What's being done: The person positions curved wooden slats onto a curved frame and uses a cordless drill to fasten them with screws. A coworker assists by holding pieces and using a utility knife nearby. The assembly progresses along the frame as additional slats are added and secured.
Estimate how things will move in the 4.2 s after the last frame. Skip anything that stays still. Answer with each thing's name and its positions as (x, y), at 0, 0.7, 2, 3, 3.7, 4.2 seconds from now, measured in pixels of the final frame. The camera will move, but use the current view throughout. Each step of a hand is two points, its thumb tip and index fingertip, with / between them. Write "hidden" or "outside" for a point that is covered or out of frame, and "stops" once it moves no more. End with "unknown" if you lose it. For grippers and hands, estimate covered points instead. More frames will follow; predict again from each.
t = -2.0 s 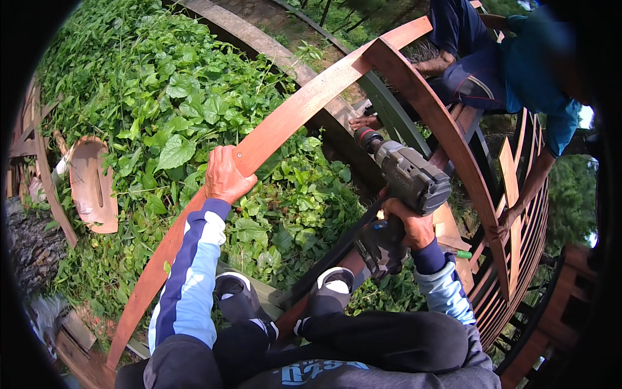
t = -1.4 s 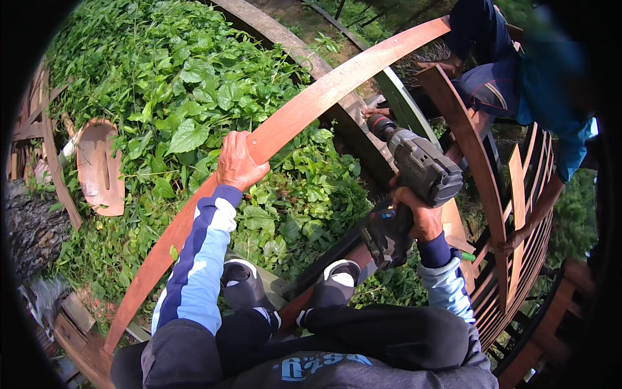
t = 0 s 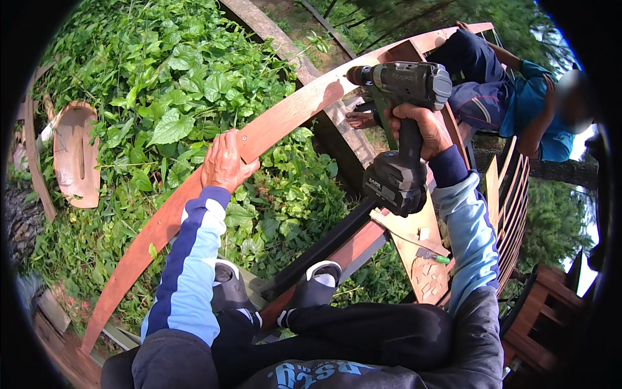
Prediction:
gray and black cordless drill: (408, 122) (408, 108) (415, 95) (426, 128) (424, 281) (409, 301)
left hand: (251, 160)/(234, 131) (253, 161)/(235, 132) (251, 159)/(234, 130) (247, 159)/(231, 130) (231, 145)/(215, 119) (224, 140)/(207, 113)
right hand: (395, 113)/(391, 109) (393, 93)/(389, 91) (395, 78)/(390, 78) (408, 125)/(410, 118) (434, 277)/(434, 269) (423, 302)/(422, 297)

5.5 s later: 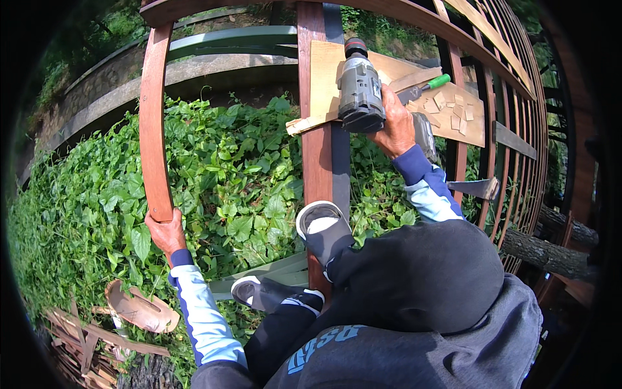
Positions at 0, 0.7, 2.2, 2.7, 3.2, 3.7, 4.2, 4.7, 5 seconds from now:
gray and black cordless drill: (374, 102) (352, 76) (345, 79) stops
left hand: (174, 210)/(150, 210) (177, 209)/(153, 210) (174, 208)/(152, 207) (174, 208)/(151, 207) (179, 209)/(155, 209) (175, 197)/(141, 193) (171, 199)/(147, 197) stops
right hand: (362, 121)/(378, 84) (350, 90)/(359, 70) (329, 95)/(348, 75) (329, 94)/(348, 69) (334, 94)/(349, 70) (330, 96)/(349, 72) (337, 92)/(348, 74) (335, 94)/(350, 68) (334, 94)/(350, 68)

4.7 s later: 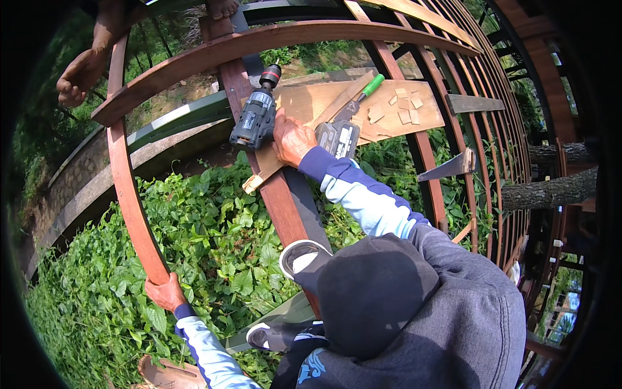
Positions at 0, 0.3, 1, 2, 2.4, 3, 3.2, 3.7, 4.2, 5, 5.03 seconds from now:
gray and black cordless drill: (280, 124) (279, 124) (280, 125) (264, 134) (202, 133) stops
left hand: (170, 275)/(149, 278) (170, 276)/(149, 277) (174, 274)/(153, 275) (179, 268)/(157, 270) stops
right hand: (279, 139)/(284, 110) (279, 139)/(284, 110) (281, 141)/(287, 110) (288, 127)/(296, 100) (136, 182)/(149, 181) (139, 174)/(145, 174) stops

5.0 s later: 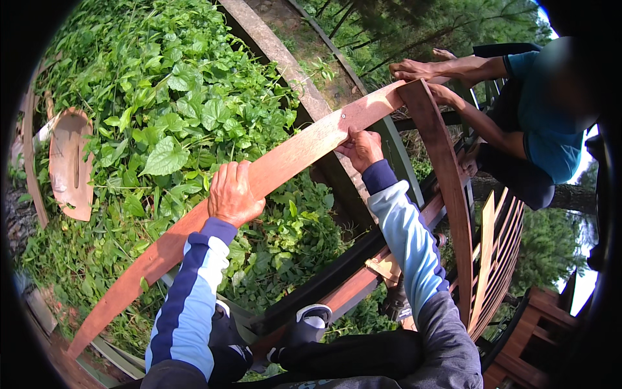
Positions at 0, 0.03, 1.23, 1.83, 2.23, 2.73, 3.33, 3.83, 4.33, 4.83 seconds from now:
left hand: (256, 195)/(246, 164) (255, 194)/(246, 164) (255, 191)/(246, 160) (253, 190)/(244, 160) (251, 190)/(243, 161) (233, 182)/(229, 154) (238, 186)/(232, 158) (249, 192)/(242, 163) stops
right hand: (349, 125)/(341, 127) (349, 125)/(342, 127) (351, 122)/(343, 124) (304, 118)/(311, 117) (292, 111)/(307, 122) (275, 103)/(289, 114) (300, 94)/(295, 105) (292, 114)/(302, 123) stops

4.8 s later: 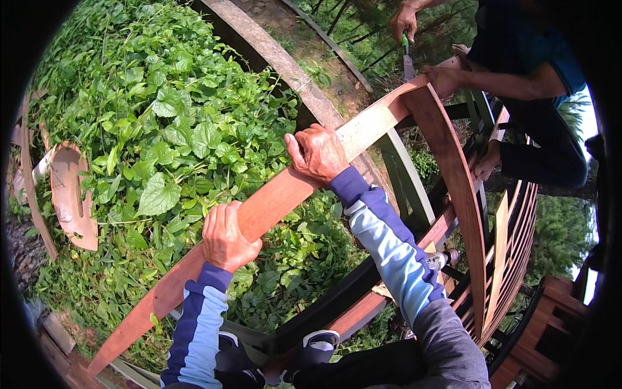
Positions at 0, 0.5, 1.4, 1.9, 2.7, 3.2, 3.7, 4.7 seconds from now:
left hand: (250, 233)/(239, 204) (250, 233)/(238, 203) (251, 231)/(238, 202) (250, 230)/(237, 202) (241, 222)/(228, 197) (239, 220)/(228, 195) (250, 226)/(238, 199) (256, 232)/(243, 203)
right hand: (287, 141)/(302, 151) (288, 141)/(302, 151) (291, 138)/(303, 149) (364, 160)/(355, 168) (312, 157)/(308, 168) (310, 159)/(306, 165) (322, 167)/(321, 177) (331, 170)/(330, 175)

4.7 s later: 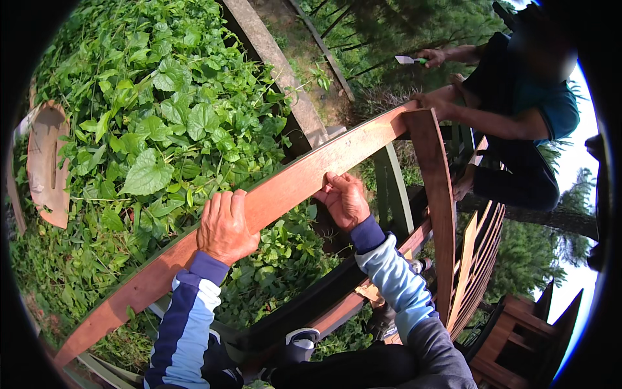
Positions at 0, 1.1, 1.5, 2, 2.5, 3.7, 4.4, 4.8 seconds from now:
gray and black cordless drill: (414, 268) (414, 268) (414, 268) (414, 268) (414, 268) (414, 268) (388, 272) (402, 270)
left hand: (249, 225)/(242, 194) (249, 226)/(242, 194) (249, 226)/(242, 194) (249, 226)/(241, 192) (244, 224)/(238, 191) (225, 203)/(218, 171) (234, 205)/(226, 177) (244, 208)/(234, 180)
right hand: (330, 172)/(328, 177) (329, 174)/(325, 173) (329, 172)/(326, 176) (328, 173)/(324, 173) (325, 173)/(321, 175) (358, 288)/(361, 278) (377, 279)/(392, 275) (396, 274)/(408, 272)

